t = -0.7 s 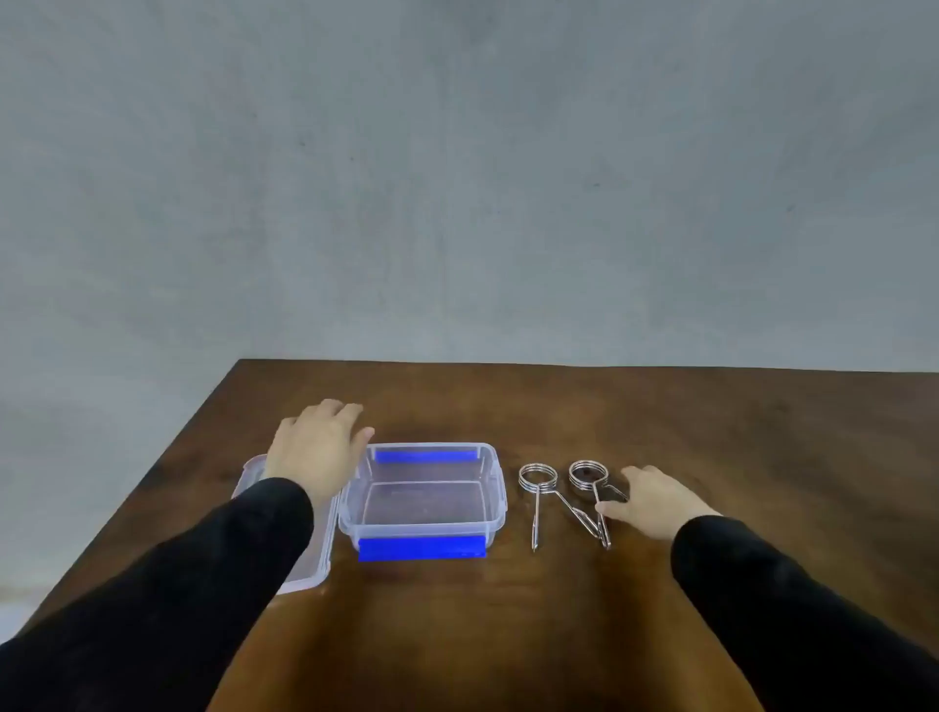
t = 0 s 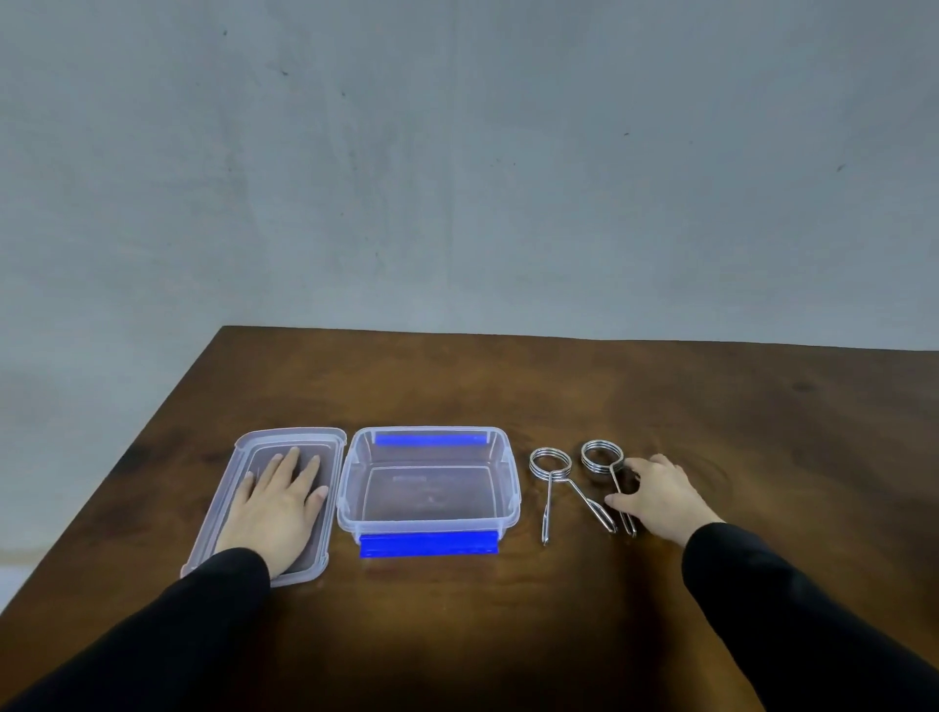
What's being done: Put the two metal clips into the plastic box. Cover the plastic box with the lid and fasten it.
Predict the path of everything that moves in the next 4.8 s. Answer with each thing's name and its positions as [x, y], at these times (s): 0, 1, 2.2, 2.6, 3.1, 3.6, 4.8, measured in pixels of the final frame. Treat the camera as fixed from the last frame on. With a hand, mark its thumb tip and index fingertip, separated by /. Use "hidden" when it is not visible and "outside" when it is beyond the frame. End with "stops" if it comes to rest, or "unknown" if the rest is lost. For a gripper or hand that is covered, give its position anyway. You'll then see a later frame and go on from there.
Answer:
metal spring clip: [612, 473] [425, 463] [405, 502] stops
metal spring clip: [559, 484] [559, 484] [559, 484] [551, 473] [556, 465] [423, 430] [400, 490]
right hand: [606, 495]/[624, 463] [430, 484]/[418, 442] [546, 467]/[567, 467] [533, 510]/[581, 471] [554, 500]/[581, 459] [449, 466]/[429, 409] [425, 508]/[396, 467]

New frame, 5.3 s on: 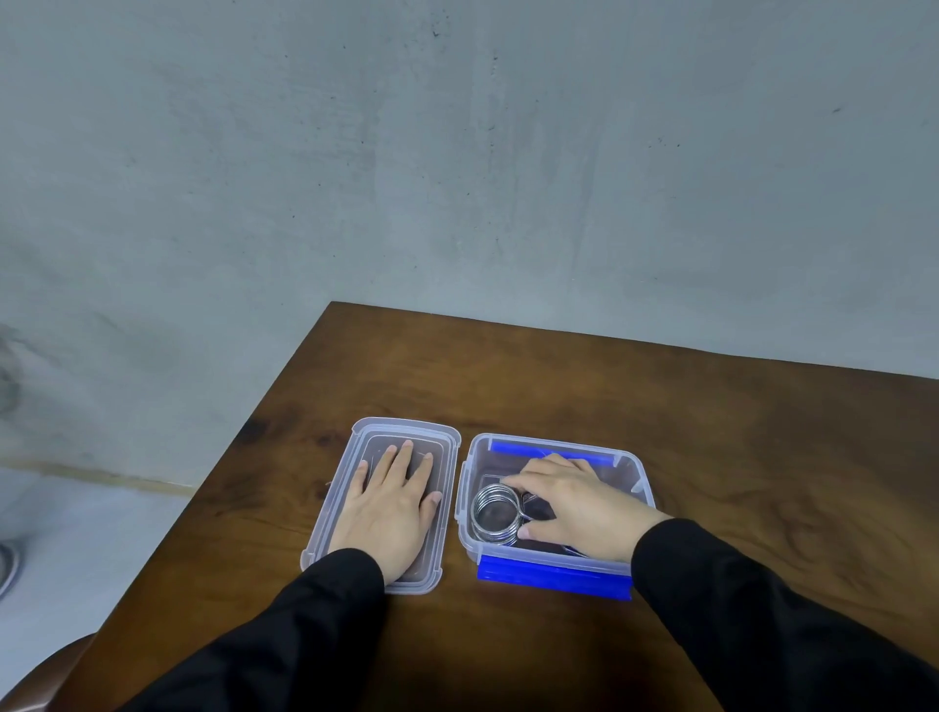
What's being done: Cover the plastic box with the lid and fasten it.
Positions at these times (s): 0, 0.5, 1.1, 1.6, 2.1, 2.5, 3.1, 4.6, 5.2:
clear plastic lid: [386, 502] [386, 502] [386, 502] [392, 478] [524, 405] [562, 471] [558, 497] stops
left hand: [436, 485]/[427, 446] [436, 484]/[428, 447] [433, 556]/[410, 558] [404, 556]/[400, 562] [422, 381]/[436, 391] [489, 434]/[500, 416] [491, 465]/[457, 443] [507, 441]/[502, 423] [505, 573]/[502, 524]
right hand: [515, 521]/[498, 474] [510, 526]/[494, 472] [631, 479]/[637, 449] [631, 491]/[629, 461] [649, 445]/[652, 394] [641, 491]/[643, 488] [636, 487]/[655, 459] [623, 487]/[612, 469] [611, 596]/[607, 541]

